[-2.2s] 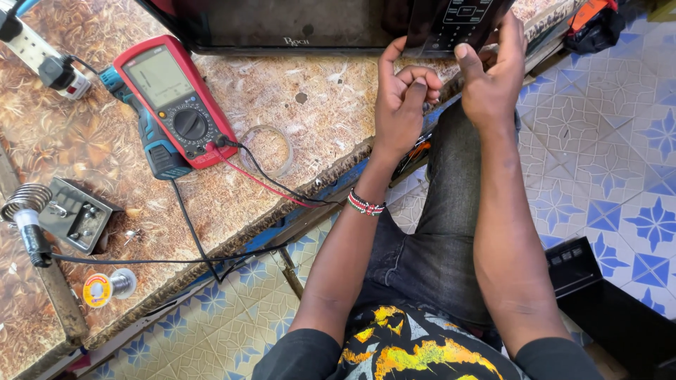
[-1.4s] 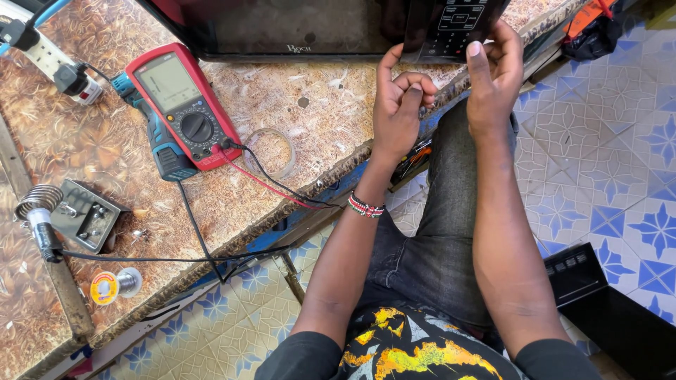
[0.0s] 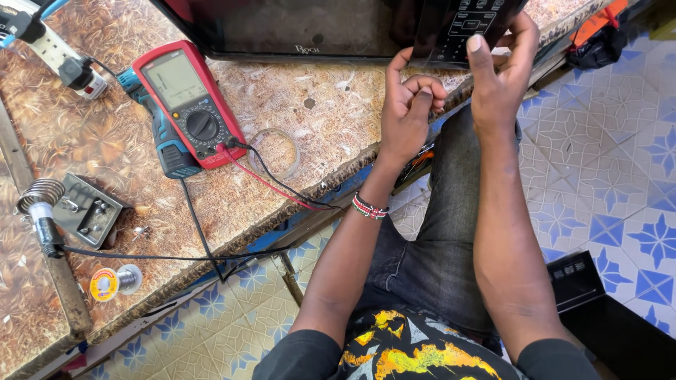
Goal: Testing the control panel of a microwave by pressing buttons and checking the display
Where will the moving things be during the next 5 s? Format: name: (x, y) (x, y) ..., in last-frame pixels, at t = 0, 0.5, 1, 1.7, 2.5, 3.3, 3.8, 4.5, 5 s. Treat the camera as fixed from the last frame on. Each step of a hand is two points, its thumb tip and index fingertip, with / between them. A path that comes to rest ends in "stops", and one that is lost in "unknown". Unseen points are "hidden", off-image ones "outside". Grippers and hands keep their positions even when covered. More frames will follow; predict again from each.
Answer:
right hand: (476, 39)/(503, 11) (458, 32)/(498, 15) (461, 24)/(497, 15) (481, 36)/(501, 11) (489, 29)/(496, 20) (437, 55)/(496, 19) (457, 52)/(488, 23) stops

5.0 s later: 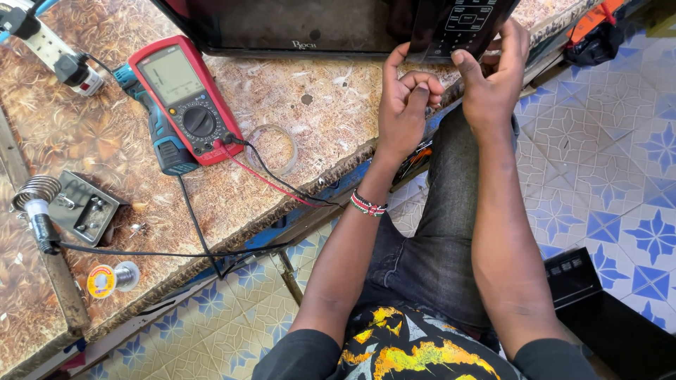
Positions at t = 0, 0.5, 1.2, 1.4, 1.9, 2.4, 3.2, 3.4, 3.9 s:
black microwave control panel: (459, 27) (460, 27) (460, 27) (461, 25) (460, 25) (460, 29) (452, 39) (452, 43) (441, 59)
right hand: (456, 49)/(487, 15) (462, 51)/(493, 11) (436, 52)/(505, 13) (443, 54)/(500, 13) (466, 46)/(492, 10) (466, 47)/(487, 14) (469, 46)/(486, 20) (468, 46)/(481, 26) (470, 55)/(480, 50)

